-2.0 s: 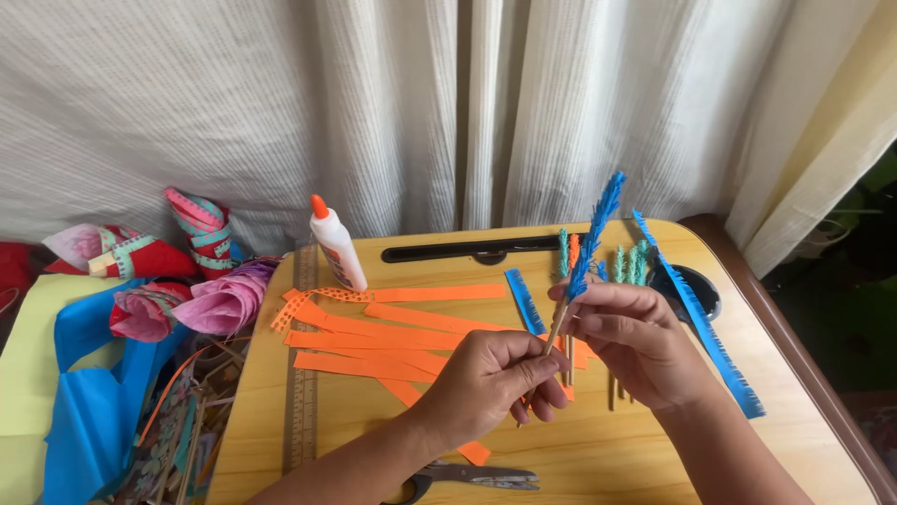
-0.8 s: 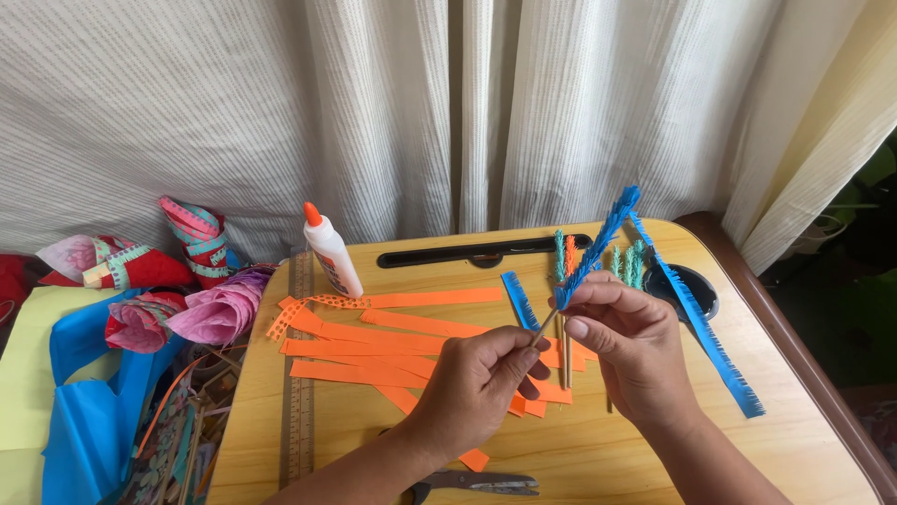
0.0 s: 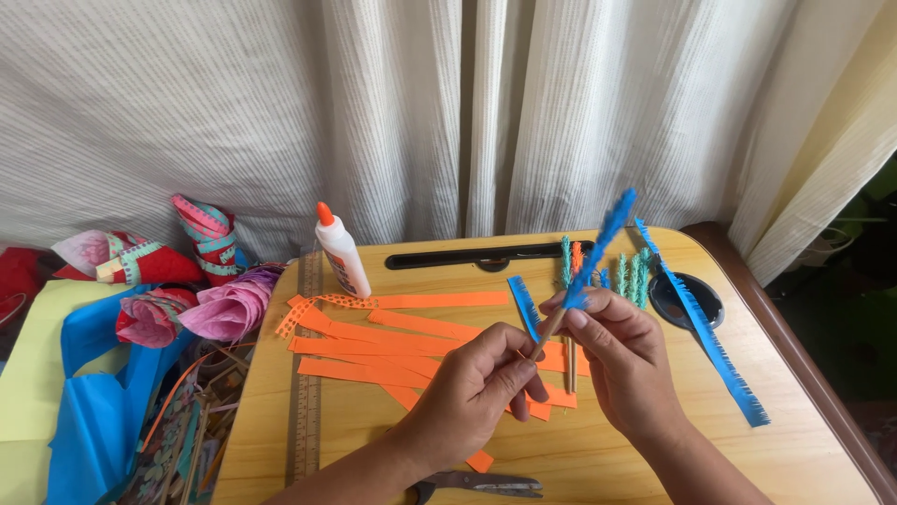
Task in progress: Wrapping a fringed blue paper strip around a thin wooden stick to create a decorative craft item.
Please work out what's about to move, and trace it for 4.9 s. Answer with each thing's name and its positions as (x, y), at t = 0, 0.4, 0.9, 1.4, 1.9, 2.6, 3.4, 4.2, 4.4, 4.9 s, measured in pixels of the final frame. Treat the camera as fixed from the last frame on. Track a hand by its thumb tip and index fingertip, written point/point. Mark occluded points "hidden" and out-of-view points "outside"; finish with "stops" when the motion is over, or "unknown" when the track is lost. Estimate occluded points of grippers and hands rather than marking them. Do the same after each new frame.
thin wooden stick: (558, 320) (508, 306) (476, 293) (466, 291) (459, 292) (472, 305) (474, 309) (481, 316) stops
fringed blue paper strip: (598, 248) (543, 238) (509, 231) (487, 224) (472, 228) (488, 249) (488, 256) (496, 266) stops
left hand: (531, 362)/(534, 372) (494, 358)/(491, 358) (466, 348)/(468, 335) (453, 338)/(467, 340) (452, 341)/(452, 343) (460, 350)/(479, 348) (468, 359)/(466, 360) (474, 367)/(479, 358) (475, 367)/(463, 362) (475, 361)/(471, 365)
right hand: (574, 317)/(571, 316) (563, 295)/(536, 261) (486, 284)/(485, 260) (485, 290)/(482, 253) (479, 298)/(474, 255) (494, 268)/(472, 242) (485, 282)/(471, 259) (504, 265)/(496, 240) (502, 262)/(487, 233) (501, 268)/(497, 247)

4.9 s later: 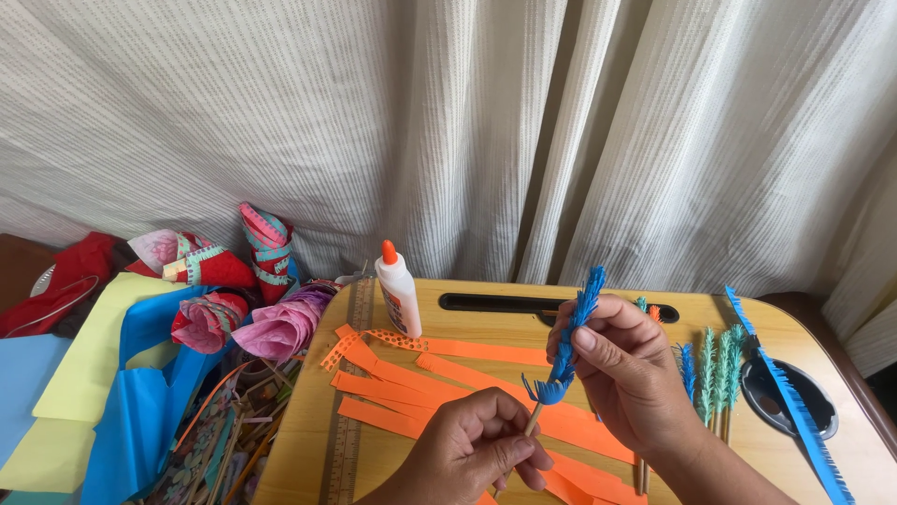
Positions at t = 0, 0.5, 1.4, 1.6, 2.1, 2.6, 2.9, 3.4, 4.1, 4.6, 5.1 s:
thin wooden stick: (548, 389) (530, 375) (538, 384) (535, 384) (531, 386) (545, 403) (544, 404) (537, 400) (536, 399) (521, 382) (539, 384)
fringed blue paper strip: (570, 335) (555, 328) (562, 336) (557, 335) (543, 335) (563, 356) (563, 354) (557, 353) (555, 354) (549, 331) (573, 342)
left hand: (535, 438)/(529, 441) (513, 416)/(510, 418) (526, 433)/(529, 426) (528, 429)/(535, 430) (528, 434)/(537, 427) (534, 450)/(556, 449) (535, 447)/(556, 445) (532, 437)/(531, 437) (524, 434)/(548, 435) (508, 408)/(514, 401) (514, 419)/(539, 420)
right hand: (580, 339)/(577, 313) (544, 375)/(526, 320) (555, 362)/(531, 357) (546, 365)/(529, 367) (560, 375)/(521, 339) (579, 344)/(568, 337) (579, 340)/(561, 340) (569, 349)/(562, 340) (575, 342)/(568, 337) (538, 375)/(525, 313) (541, 362)/(527, 339)

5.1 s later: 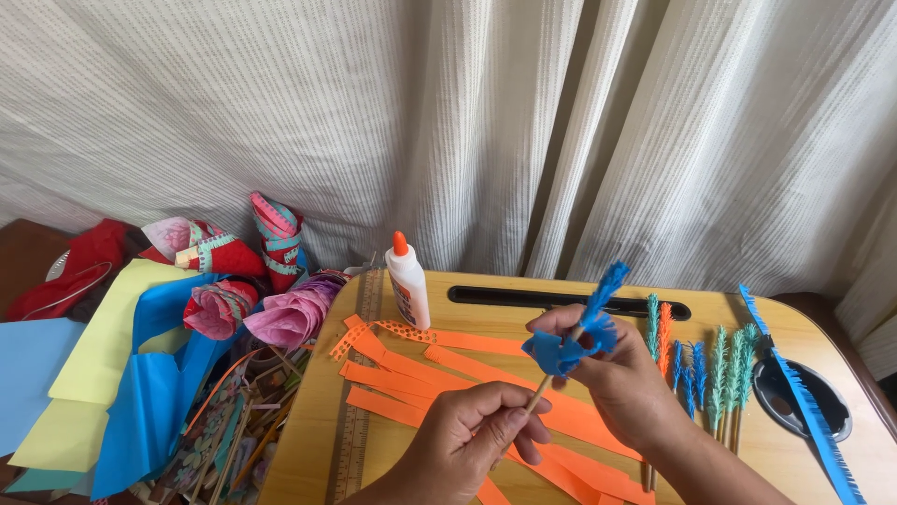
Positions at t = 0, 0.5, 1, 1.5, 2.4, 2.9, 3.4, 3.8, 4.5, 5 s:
thin wooden stick: (548, 377) (552, 383) (534, 371) (532, 360) (565, 396) (526, 363) (528, 365) (526, 361) (536, 351) (538, 349)
fringed blue paper strip: (583, 337) (590, 341) (561, 332) (560, 327) (592, 368) (568, 335) (560, 330) (573, 334) stops
left hand: (523, 410)/(548, 412) (527, 416)/(547, 418) (518, 400)/(518, 401) (515, 399)/(529, 396) (539, 431)/(552, 432) (500, 382)/(509, 366) (501, 388)/(500, 377) (493, 378)/(491, 377) (509, 395)/(518, 387) (510, 394)/(515, 385)
right hand: (550, 356)/(536, 332) (572, 385)/(542, 371) (545, 366)/(527, 341) (548, 352)/(550, 356) (544, 359)/(541, 361) (643, 331)/(546, 296) (560, 349)/(548, 315) (547, 356)/(538, 315) (579, 337)/(583, 309) (578, 331)/(577, 318)

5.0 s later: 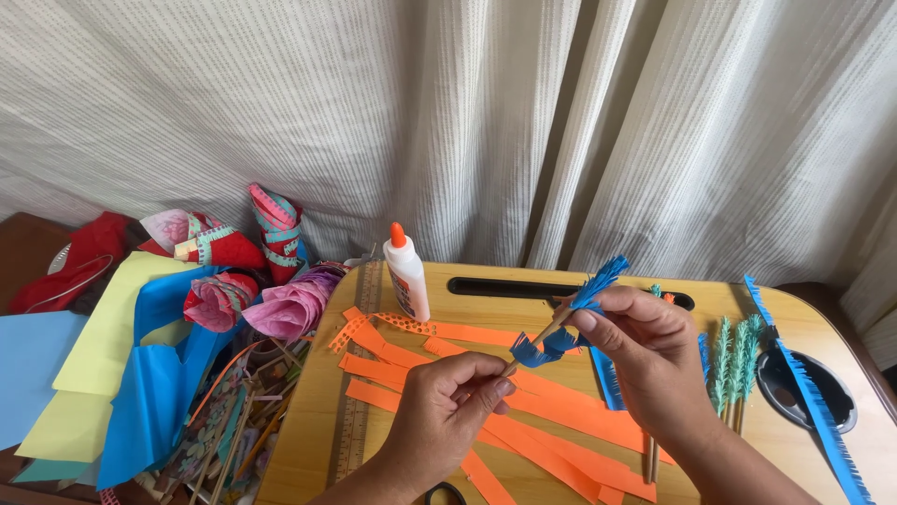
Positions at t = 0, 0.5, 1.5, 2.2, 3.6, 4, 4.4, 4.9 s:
fringed blue paper strip: (570, 325) (576, 329) (586, 329) (583, 332) (594, 331) (588, 339) stops
left hand: (510, 386)/(516, 376) (507, 387)/(519, 375) (510, 390)/(528, 382) (515, 394)/(514, 399) (513, 389)/(532, 399) (522, 397)/(518, 401) (516, 393)/(524, 403) (517, 392)/(531, 407)
right hand: (580, 322)/(578, 309) (588, 319)/(588, 305) (586, 326)/(594, 310) (578, 322)/(570, 316) (610, 331)/(600, 305) (587, 322)/(584, 315) (586, 319)/(581, 319) (592, 322)/(587, 314)

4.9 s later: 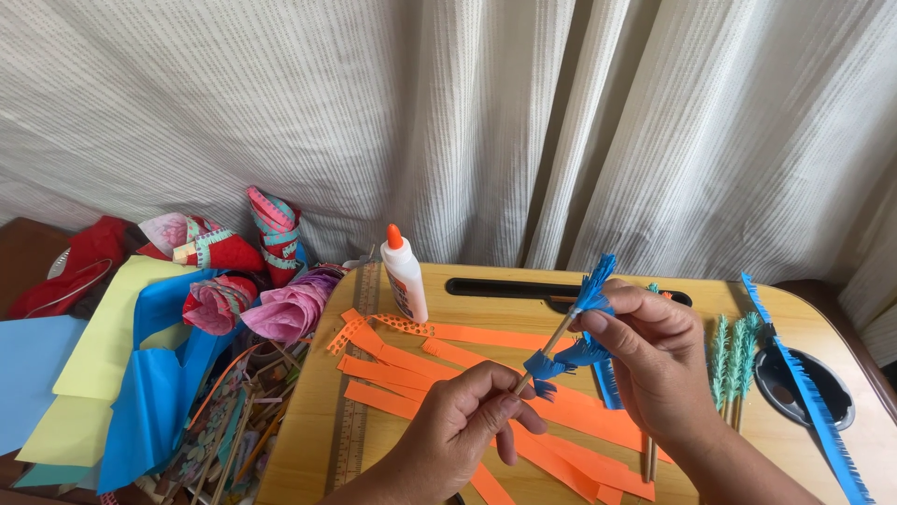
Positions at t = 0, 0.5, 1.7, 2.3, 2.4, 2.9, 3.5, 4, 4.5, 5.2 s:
thin wooden stick: (542, 355) (542, 356) (535, 364) (537, 369) (537, 369) (535, 370) (536, 369) (537, 367) (537, 369) (543, 381)
fringed blue paper strip: (586, 342) (585, 335) (586, 338) (596, 349) (596, 349) (597, 343) (597, 353) (600, 358) (600, 363) (602, 373)
left hand: (515, 392)/(529, 407) (515, 394)/(529, 406) (514, 394)/(535, 408) (519, 407)/(527, 410) (518, 407)/(529, 412) (516, 399)/(536, 417) (520, 407)/(517, 409) (517, 402)/(535, 416) (526, 405)/(534, 413) (526, 419)/(544, 434)
right hand: (589, 321)/(584, 314) (594, 321)/(586, 313) (594, 314)/(586, 302) (591, 313)/(588, 312) (590, 313)/(585, 313) (607, 314)/(594, 285) (590, 314)/(584, 298) (590, 315)/(583, 294) (587, 325)/(577, 304) (590, 321)/(571, 307)

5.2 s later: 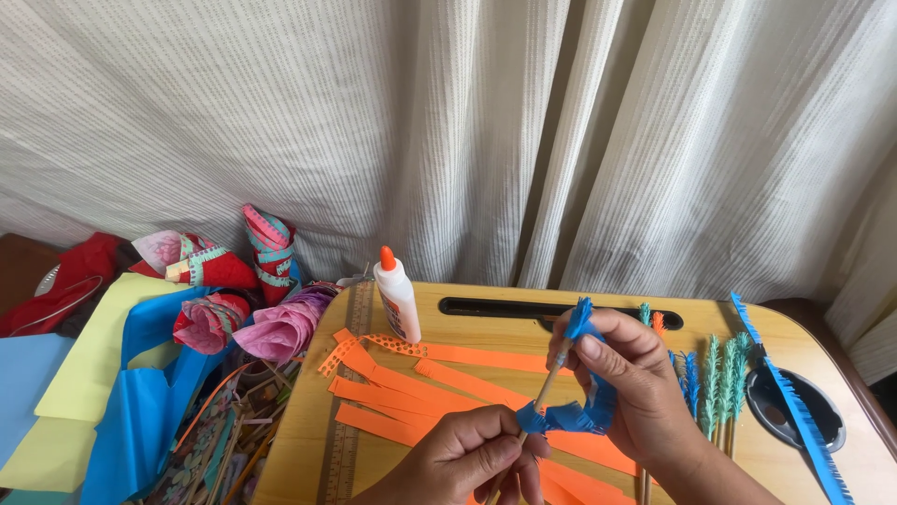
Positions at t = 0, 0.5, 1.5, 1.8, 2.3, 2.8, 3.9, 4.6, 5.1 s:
left hand: (519, 444)/(538, 460) (524, 442)/(543, 459) (522, 441)/(543, 449) (522, 440)/(543, 443) (524, 440)/(540, 440) (519, 438)/(544, 433) (521, 437)/(540, 437) (524, 441)/(543, 448) (524, 436)/(538, 439)
right hand: (582, 344)/(564, 330) (573, 346)/(570, 334) (575, 351)/(572, 345) (575, 353)/(569, 350) (579, 354)/(572, 352) (575, 353)/(569, 347) (583, 349)/(577, 349) (582, 349)/(577, 351) (576, 353)/(569, 357)

